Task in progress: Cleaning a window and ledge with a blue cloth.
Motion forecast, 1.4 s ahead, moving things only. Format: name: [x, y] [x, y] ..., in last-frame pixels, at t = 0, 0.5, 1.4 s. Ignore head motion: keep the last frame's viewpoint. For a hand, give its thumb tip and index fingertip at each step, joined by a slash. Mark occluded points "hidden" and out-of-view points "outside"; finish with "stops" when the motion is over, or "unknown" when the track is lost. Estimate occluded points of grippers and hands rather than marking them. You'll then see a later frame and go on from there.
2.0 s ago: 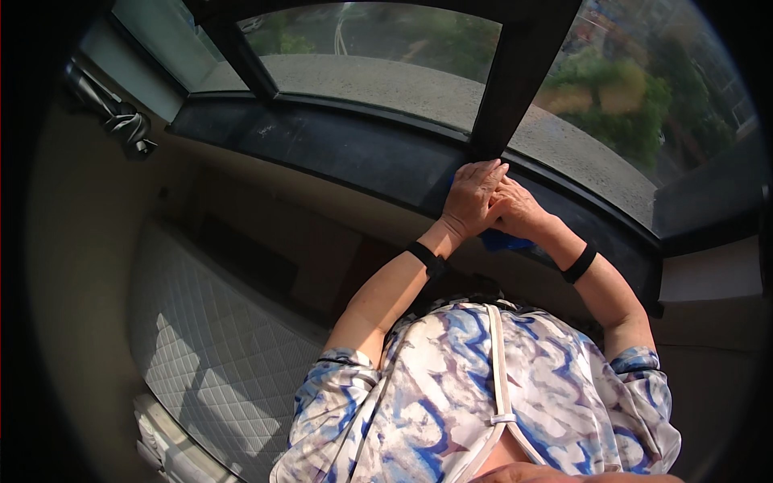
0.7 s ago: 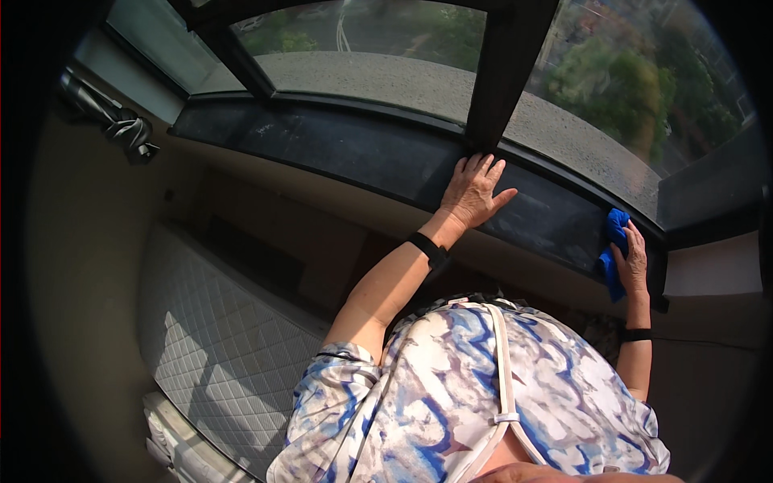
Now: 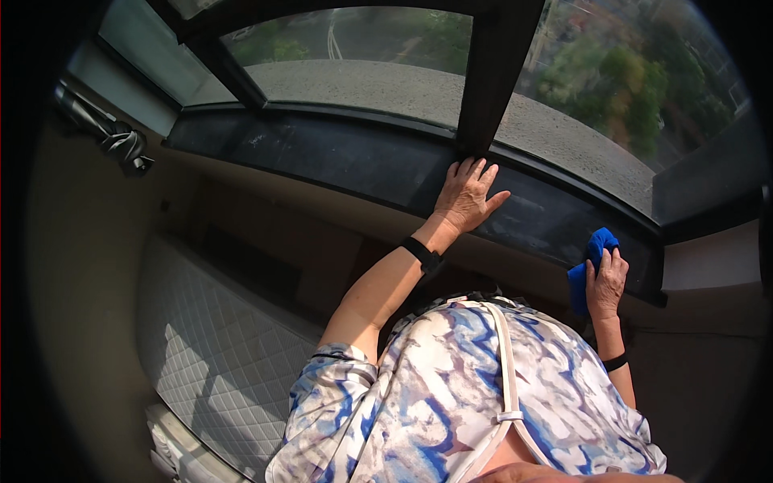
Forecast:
blue cleaning cloth: [592, 263] [533, 229] [484, 229]
left hand: [508, 195]/[493, 165] [494, 183]/[488, 161] [475, 185]/[472, 161]
right hand: [592, 263]/[608, 249] [531, 258]/[539, 219] [497, 235]/[488, 207]

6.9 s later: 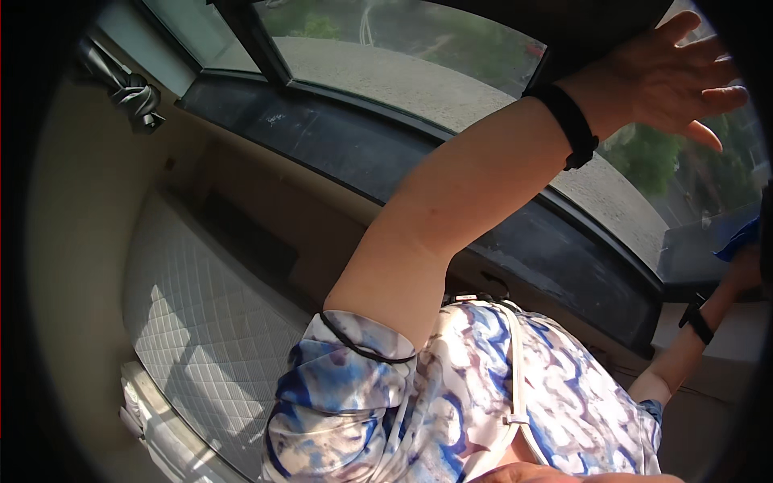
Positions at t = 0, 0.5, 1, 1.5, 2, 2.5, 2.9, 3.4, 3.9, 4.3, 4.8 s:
blue cleaning cloth: hidden [680, 244] [582, 174] [544, 199] [532, 240] [488, 215] [484, 216] [497, 232] [481, 212] [438, 183] [432, 185]

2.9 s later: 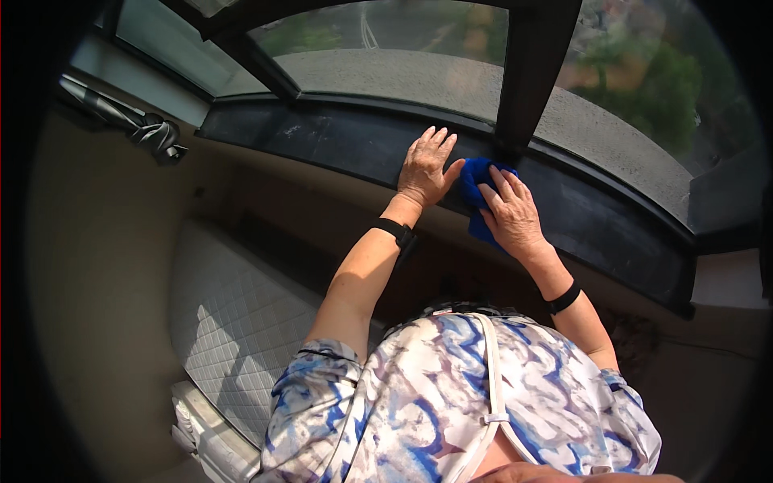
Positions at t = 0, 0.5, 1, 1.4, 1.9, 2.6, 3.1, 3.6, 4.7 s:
blue cleaning cloth: [478, 191] [495, 205] [473, 187] [424, 165] [419, 169] [479, 141] [465, 143] [428, 140] [399, 135]
left hand: [463, 162]/[453, 136] [467, 169]/[460, 140] [468, 193]/[473, 153] [435, 158]/[433, 127] [429, 153]/[422, 125] [430, 155]/[423, 131] [433, 155]/[426, 129] [430, 153]/[405, 108] [438, 164]/[413, 111]
right hand: [485, 210]/[483, 186] [505, 229]/[504, 201] [469, 197]/[472, 164] [421, 163]/[417, 137] [417, 166]/[412, 143] [494, 150]/[479, 120] [475, 146]/[463, 128] [414, 127]/[412, 120] [410, 146]/[397, 122]

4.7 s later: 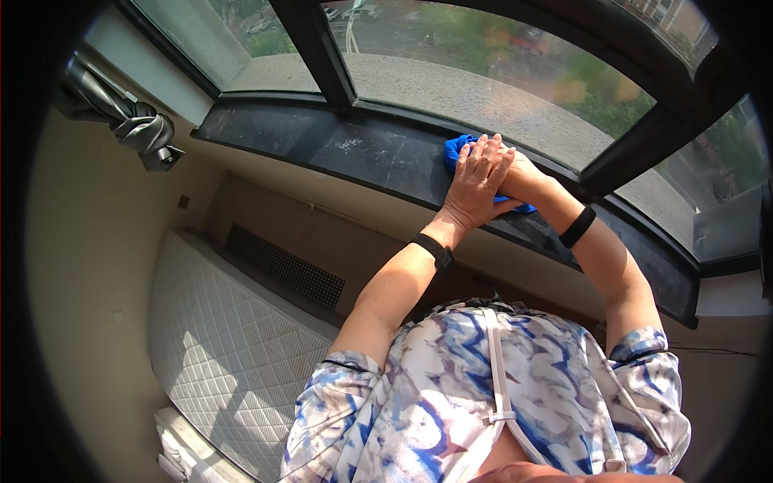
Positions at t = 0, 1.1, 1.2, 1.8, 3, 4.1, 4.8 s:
blue cleaning cloth: [477, 167] [522, 193] [528, 195] [513, 205] [532, 197] [430, 170] [486, 201]
left hand: [519, 202]/[514, 151] [538, 225]/[535, 173] [546, 227]/[544, 177] [521, 231]/[512, 177] [541, 224]/[542, 181] [445, 182]/[419, 145] [480, 204]/[461, 161]
right hand: [479, 177]/[467, 150] [551, 223]/[560, 201] [553, 223]/[563, 200] [549, 225]/[558, 204] stops

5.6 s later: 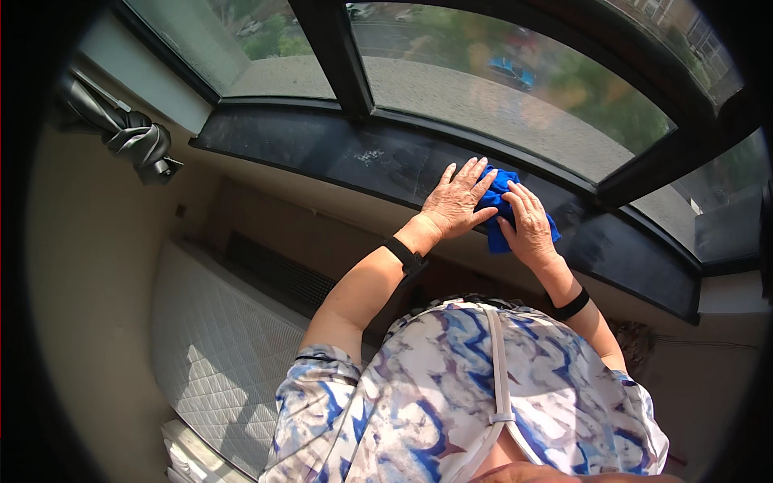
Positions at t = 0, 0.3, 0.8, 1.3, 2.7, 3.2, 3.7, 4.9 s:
blue cleaning cloth: [504, 203] [505, 207] [500, 206] [507, 209] [450, 167] [411, 156] [411, 180] [455, 151]
right hand: [502, 221]/[506, 195] [505, 223]/[510, 199] [500, 223]/[504, 195] [512, 228]/[516, 206] [459, 187]/[458, 157] [421, 176]/[408, 149] [426, 186]/[410, 163] [469, 156]/[458, 136]

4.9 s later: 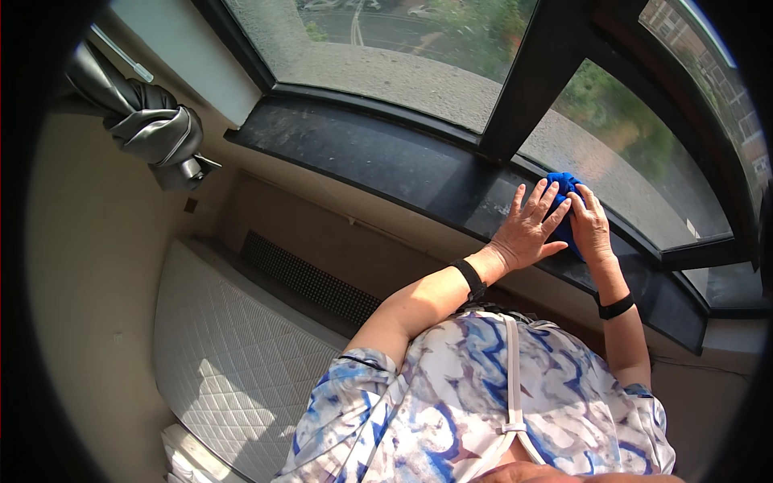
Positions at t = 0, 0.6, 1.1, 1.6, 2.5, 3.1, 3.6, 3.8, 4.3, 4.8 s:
blue cleaning cloth: [563, 205] [600, 235] [605, 239] [529, 186] [519, 185] [575, 223] [600, 238] [609, 243] [619, 246] [620, 235]
right hand: [574, 213]/[570, 193] [612, 240]/[614, 217] [614, 244]/[617, 222] [540, 203]/[535, 182] [533, 196]/[529, 183] [587, 231]/[586, 208] [610, 243]/[613, 222] [619, 246]/[625, 226] [623, 257]/[631, 237] [631, 236]/[641, 223]

